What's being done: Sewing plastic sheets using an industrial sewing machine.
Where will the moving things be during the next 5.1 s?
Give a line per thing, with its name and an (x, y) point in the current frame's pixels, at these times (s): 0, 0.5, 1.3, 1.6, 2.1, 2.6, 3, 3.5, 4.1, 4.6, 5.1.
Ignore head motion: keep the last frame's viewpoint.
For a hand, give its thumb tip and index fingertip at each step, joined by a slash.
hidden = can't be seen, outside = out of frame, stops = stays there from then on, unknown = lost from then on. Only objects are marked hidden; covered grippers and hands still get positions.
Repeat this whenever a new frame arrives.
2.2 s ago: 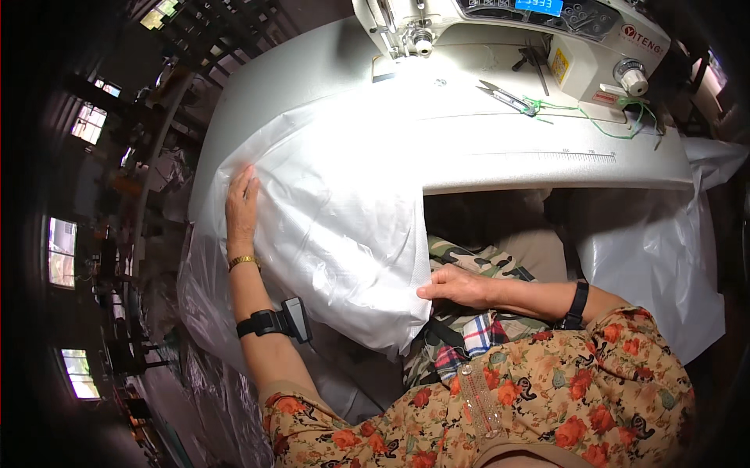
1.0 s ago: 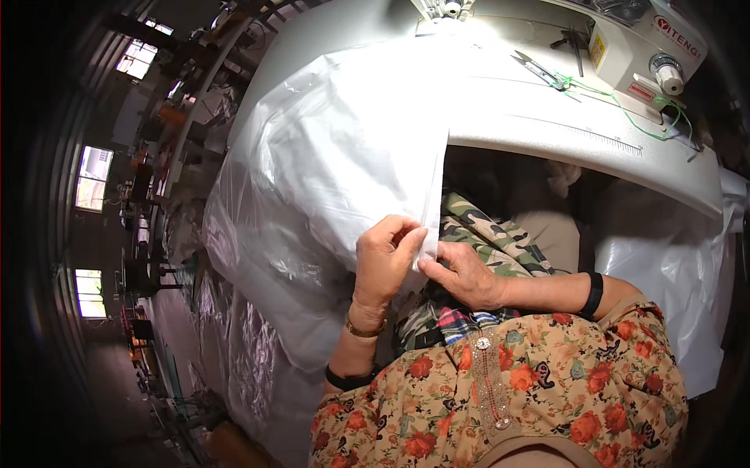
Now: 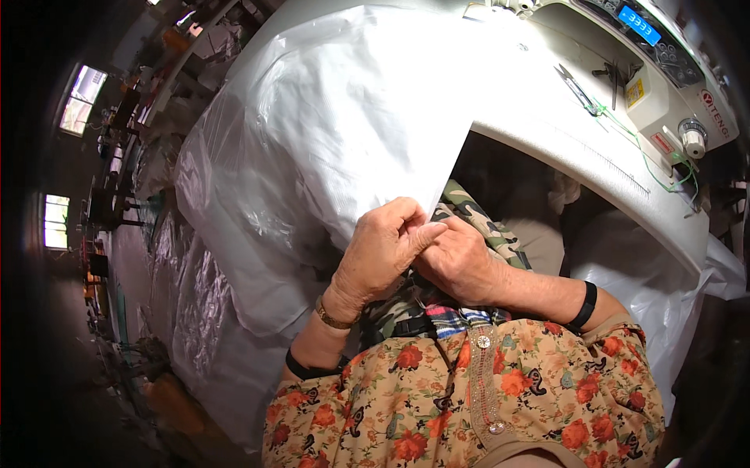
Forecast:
white plastic sheet with clear liner: (322, 152) (316, 151) (314, 165) (317, 162) (364, 116) (356, 95) (344, 68) (339, 68) (348, 131) (367, 116) (364, 132)
left hand: (431, 224)/(417, 227) (416, 236)/(422, 221) (391, 247)/(412, 200) (397, 234)/(402, 199) (477, 257)/(486, 244) (449, 212)/(455, 205) (476, 122)/(470, 123) (463, 72)/(456, 54) (383, 62)/(362, 40) (380, 59)/(362, 38) (358, 73)/(342, 53)
right hand: (419, 262)/(428, 259) (499, 91)/(477, 78) (491, 60)/(484, 53) (490, 52)/(488, 43) (505, 72)/(511, 62) (486, 84)/(501, 52) (481, 85)/(491, 56) (502, 72)/(488, 49) (448, 189)/(457, 185) (419, 221)/(425, 231) (473, 235)/(472, 234)

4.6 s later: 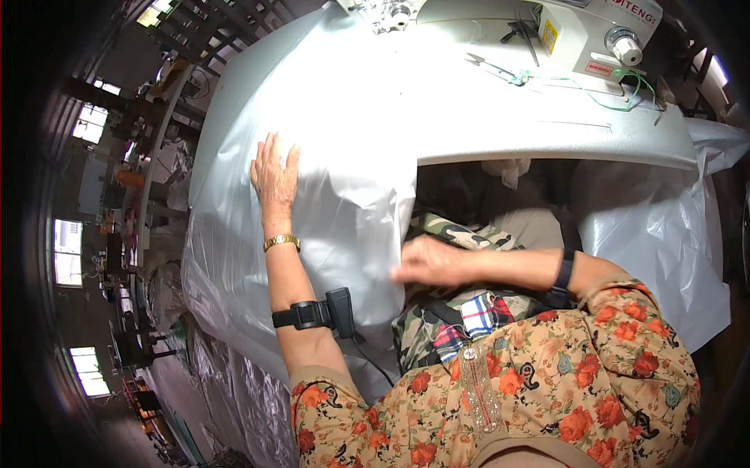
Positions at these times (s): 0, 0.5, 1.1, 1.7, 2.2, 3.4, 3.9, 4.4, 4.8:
white plastic sheet with clear liner: (314, 199) (316, 218) (317, 218) (311, 228) (309, 237) (283, 225) (290, 250) (284, 255) (291, 255)
left hand: (298, 145)/(276, 131) (288, 167)/(267, 153) (456, 258)/(431, 246) (422, 261)/(421, 266) (414, 270)/(423, 267) (356, 306)/(359, 292) (395, 307)/(394, 304) (405, 311)/(401, 285) (405, 323)/(403, 285)
right hand: (392, 275)/(405, 278) (450, 259)/(452, 255) (447, 257)/(459, 254) (440, 284)/(437, 284) (439, 294)/(440, 289) (372, 247)/(365, 239) (433, 263)/(420, 255) (415, 175)/(397, 153) (402, 164)/(388, 159)

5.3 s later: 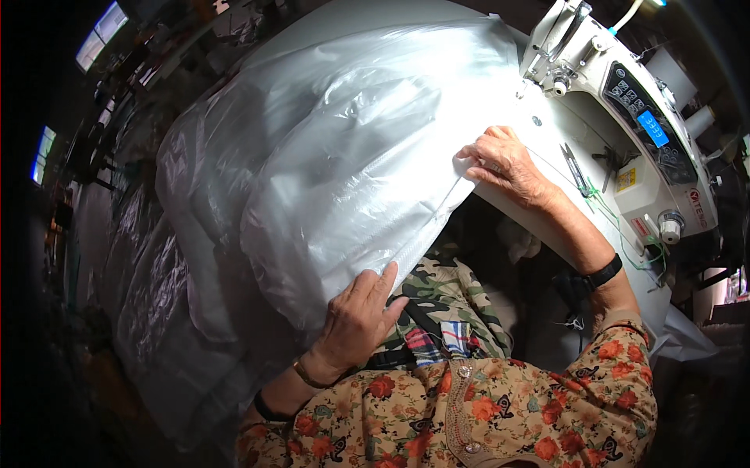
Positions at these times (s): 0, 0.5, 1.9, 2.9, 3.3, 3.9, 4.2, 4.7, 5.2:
white plastic sheet with clear liner: (326, 181) (346, 150) (388, 96) (346, 150) (346, 150) (316, 120) (329, 138) (328, 148) (350, 151)
left hand: (389, 301)/(396, 261) (416, 294)/(414, 295) (490, 131)/(485, 132) (312, 310)/(316, 314) (327, 297)/(329, 291) (332, 286)/(338, 277) (344, 311)/(353, 300) (469, 302)/(501, 272) (367, 301)/(361, 288)
right hand: (467, 177)/(463, 159) (472, 165)/(487, 138) (494, 138)/(494, 111) (444, 241)/(460, 217) (439, 246)/(428, 255) (388, 269)/(382, 279) (389, 241)/(376, 246) (393, 231)/(384, 237) (411, 253)/(395, 256)

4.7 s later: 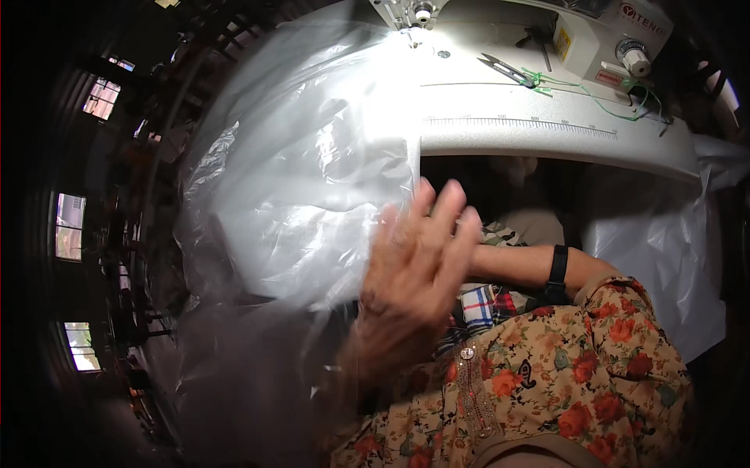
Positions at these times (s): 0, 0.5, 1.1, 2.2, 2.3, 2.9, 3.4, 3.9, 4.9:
white plastic sheet with clear liner: (299, 199) (307, 196) (306, 199) (309, 200) (310, 201) (310, 204) (312, 197) (308, 215) (311, 208)
left hand: (455, 263)/(467, 221) (392, 303)/(382, 294) (402, 223)/(395, 216) (434, 244)/(416, 229) (431, 243)/(416, 229) (428, 248)/(417, 232) (426, 250)/(424, 243) (421, 256)/(418, 248) (398, 260)/(399, 261)
right hand: (392, 229)/(393, 237) (411, 240)/(404, 249) (418, 249)/(425, 255) (427, 273)/(421, 272) (426, 274)/(420, 272) (424, 278)/(422, 277) (428, 284)/(427, 276) (431, 285)/(429, 279) (422, 274)/(426, 266)

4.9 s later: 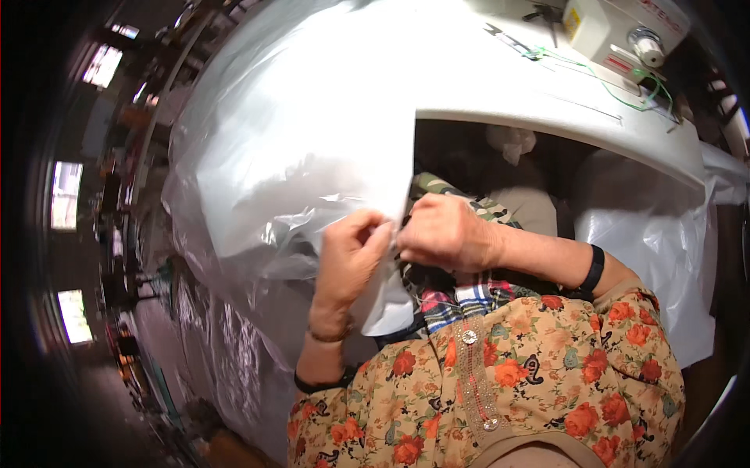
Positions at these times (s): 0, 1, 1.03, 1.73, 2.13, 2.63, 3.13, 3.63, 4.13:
white plastic sheet with clear liner: (299, 164) (273, 163) (272, 165) (301, 118) (287, 105) (287, 100) (287, 116) (296, 121) (285, 114)
left hand: (385, 225)/(386, 226) (385, 238)/(387, 225) (385, 238)/(387, 224) (395, 225)/(405, 210) (390, 157)/(397, 153) (394, 60)/(393, 67) (416, 241)/(429, 224) (310, 202)/(307, 187) (274, 211)/(274, 166)
right hand: (409, 242)/(414, 234) (414, 113)/(407, 97) (412, 104)/(406, 86) (407, 80)/(412, 60) (406, 77)/(405, 51) (406, 61)/(403, 48) (423, 59)/(424, 38) (439, 161)/(428, 168) (470, 154)/(459, 153)

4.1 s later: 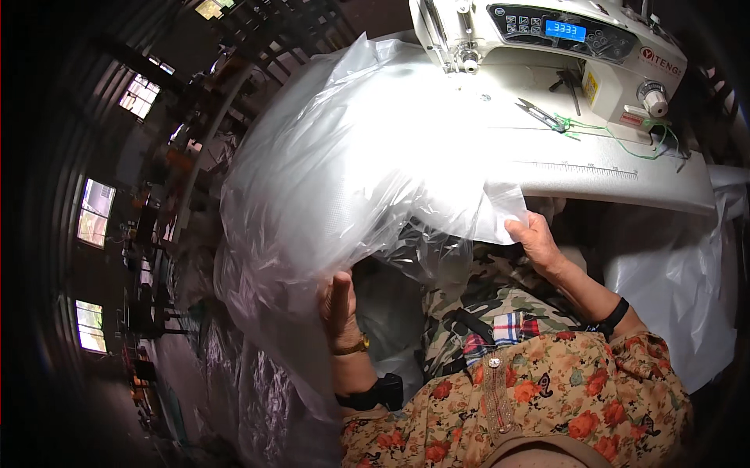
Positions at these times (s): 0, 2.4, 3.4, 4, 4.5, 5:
white plastic sheet with clear liner: (340, 187) (351, 190) (353, 202) (361, 199) (362, 208) (363, 213)
left hand: (334, 278)/(329, 235) (314, 233)/(315, 213) (446, 242)/(434, 232) (466, 233)/(461, 240) (466, 240)/(468, 242) (463, 271)/(462, 240)
right hand: (506, 221)/(495, 219) (499, 232)/(486, 235) (470, 240)/(468, 250) (485, 231)/(481, 222) (470, 269)/(468, 270) (481, 263)/(459, 241)

